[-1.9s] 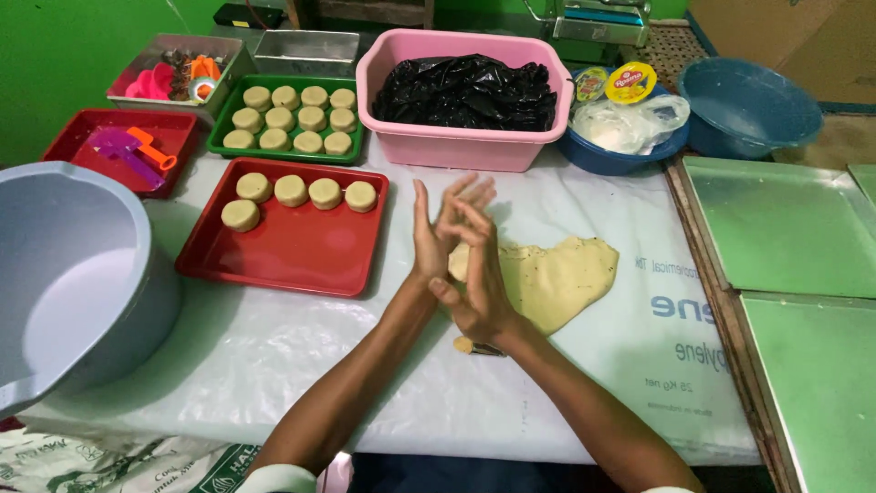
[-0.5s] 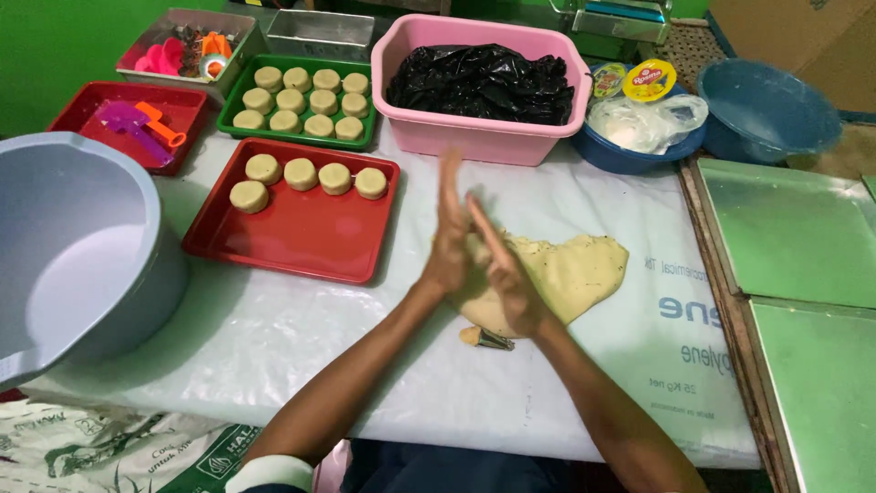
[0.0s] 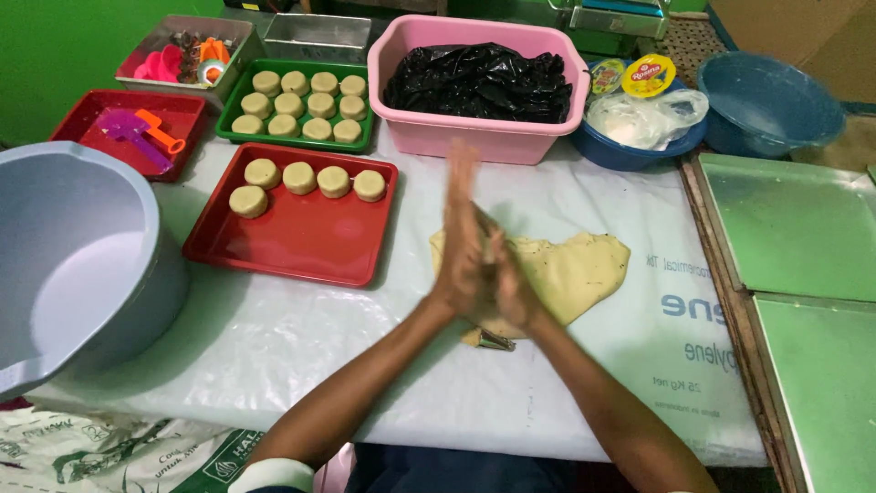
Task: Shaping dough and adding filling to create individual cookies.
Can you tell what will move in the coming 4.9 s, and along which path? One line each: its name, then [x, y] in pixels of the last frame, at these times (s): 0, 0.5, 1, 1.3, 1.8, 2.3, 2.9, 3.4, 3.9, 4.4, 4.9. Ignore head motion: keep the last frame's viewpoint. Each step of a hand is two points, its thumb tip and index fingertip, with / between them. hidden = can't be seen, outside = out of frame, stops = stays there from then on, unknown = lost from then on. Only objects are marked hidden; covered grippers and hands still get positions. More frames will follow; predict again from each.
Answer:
small round piece of dough: hidden hidden hidden hidden [504, 250] hidden hidden [543, 272] [476, 252] [493, 220] [497, 228]
left hand: [495, 245]/[475, 152] [558, 344]/[555, 205] [474, 229]/[463, 146] [562, 334]/[551, 213] [533, 262]/[497, 172] [464, 227]/[444, 148] [514, 227]/[492, 157] [570, 364]/[549, 221] [444, 203]/[444, 157] [489, 191]/[485, 199] [498, 229]/[484, 183]
right hand: [510, 245]/[489, 219] [595, 205]/[550, 154] [520, 258]/[480, 195] [585, 205]/[533, 171] [555, 226]/[514, 173] [495, 259]/[473, 205] [515, 233]/[468, 230] [602, 210]/[540, 162] [469, 274]/[457, 207] [472, 240]/[490, 205] [475, 251]/[499, 179]

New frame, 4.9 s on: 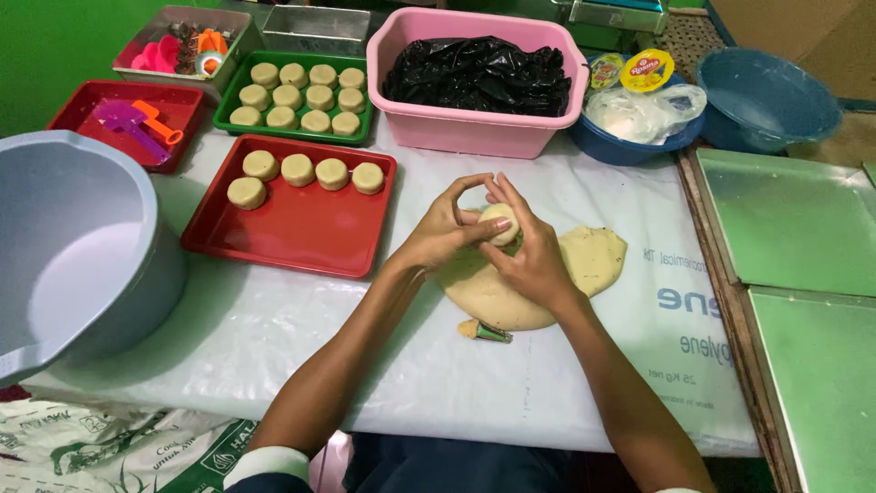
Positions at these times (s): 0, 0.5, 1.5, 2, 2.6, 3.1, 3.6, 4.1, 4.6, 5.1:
small round piece of dough: [498, 223] [496, 223] [498, 229] [503, 235] [505, 238] [501, 242] [504, 242] [502, 212] [505, 225] [506, 238]
left hand: [499, 224]/[485, 178] [500, 236]/[485, 183] [509, 233]/[491, 174] [516, 256]/[494, 187] [510, 237]/[497, 187] [505, 220]/[491, 184] [508, 237]/[496, 189] [498, 201]/[492, 185] [505, 218]/[510, 218] [508, 223]/[501, 208]
right hand: [476, 246]/[500, 174] [487, 253]/[485, 188] [482, 243]/[497, 214] [494, 251]/[485, 222] [480, 253]/[480, 224] [470, 258]/[488, 228] [483, 260]/[483, 232] [485, 235]/[499, 186] [481, 246]/[496, 179] [479, 252]/[484, 213]

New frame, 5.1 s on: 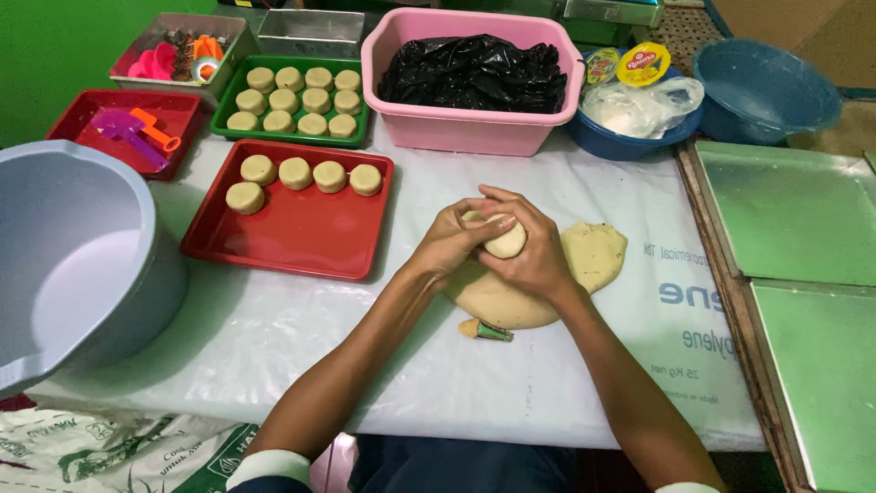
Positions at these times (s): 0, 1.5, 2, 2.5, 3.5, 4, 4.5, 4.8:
left hand: [505, 222]/[498, 208] [513, 248]/[501, 193] [511, 242]/[492, 191] [507, 242]/[486, 175] [503, 224]/[494, 193] [499, 215]/[484, 180] [515, 247]/[496, 178] [508, 233]/[489, 185]
right hand: [476, 252]/[480, 213] [477, 250]/[477, 227] [484, 248]/[486, 224] [480, 257]/[476, 205] [487, 244]/[500, 228] [481, 246]/[485, 204] [479, 250]/[478, 216] [478, 247]/[487, 223]

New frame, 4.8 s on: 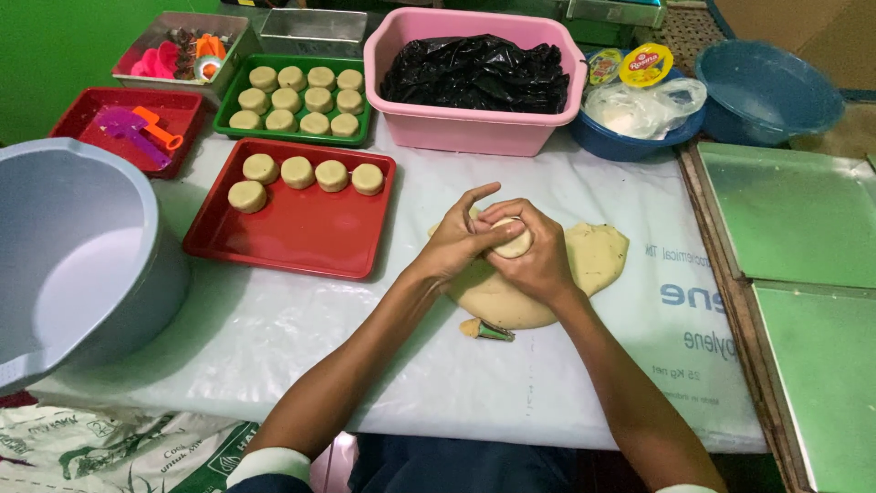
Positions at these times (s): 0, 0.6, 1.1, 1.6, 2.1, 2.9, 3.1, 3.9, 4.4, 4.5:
small round piece of dough: [511, 237] [472, 250] [532, 251] [479, 203] [463, 226] [543, 241] [508, 228] [497, 214] stops
left hand: [510, 232]/[492, 184] [430, 184]/[470, 155] [544, 251]/[548, 221] [478, 186]/[479, 175] [428, 168]/[468, 170] [540, 248]/[539, 224] [511, 221]/[497, 205] [513, 221]/[488, 190] [482, 186]/[494, 190] [485, 189]/[494, 185]
right hand: [481, 246]/[490, 222] [460, 254]/[469, 211] [593, 196]/[574, 166] [483, 235]/[494, 185] [468, 251]/[469, 207] [609, 194]/[568, 153] [534, 208]/[511, 182] [482, 236]/[492, 187] stops

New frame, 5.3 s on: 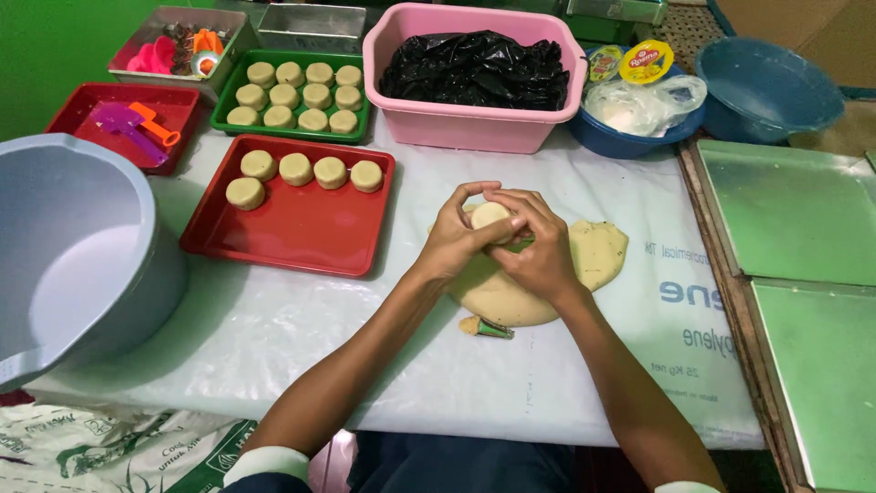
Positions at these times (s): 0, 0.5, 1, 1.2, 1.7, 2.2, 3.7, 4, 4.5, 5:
small round piece of dough: [491, 220] [502, 221] [504, 228] [500, 228] [511, 228] [509, 235] [500, 216] [492, 219] [477, 218] [469, 212]
left hand: [516, 227]/[494, 184] [523, 244]/[499, 184] [501, 205]/[494, 185] [500, 204]/[491, 180] [521, 240]/[495, 178] [523, 249]/[497, 183] [490, 189]/[492, 191] [500, 221]/[493, 189] [500, 220]/[487, 179] [468, 177]/[487, 182]
right hand: [478, 236]/[486, 199] [508, 228]/[497, 202] [486, 242]/[490, 206] [477, 251]/[479, 198] [488, 237]/[511, 207] [479, 243]/[486, 225] [488, 227]/[496, 199] [490, 235]/[489, 209] [478, 247]/[479, 200] [496, 225]/[496, 189]

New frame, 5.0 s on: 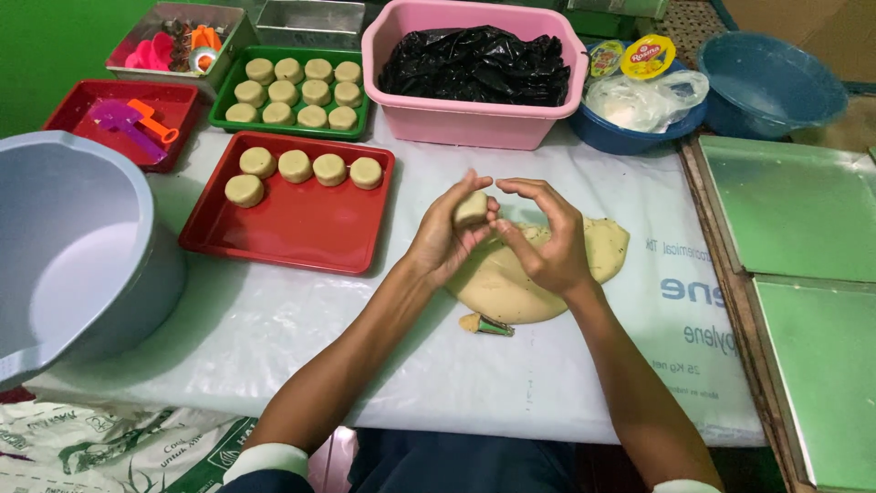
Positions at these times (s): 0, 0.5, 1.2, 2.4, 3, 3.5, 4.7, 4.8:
small round piece of dough: [471, 210] [480, 204] [511, 228] [539, 235] [492, 225] stops
left hand: [471, 174]/[489, 179] [439, 170]/[476, 170] [499, 232]/[504, 183] [544, 257]/[531, 209] [509, 239]/[486, 180] [511, 246]/[493, 179] [512, 236]/[491, 175] [512, 234]/[490, 172]
right hand: [498, 223]/[498, 186] [480, 222]/[494, 190] [515, 215]/[530, 159] [606, 182]/[571, 145] [485, 240]/[487, 208] [488, 245]/[471, 216] [496, 243]/[474, 216] [493, 241]/[477, 209]

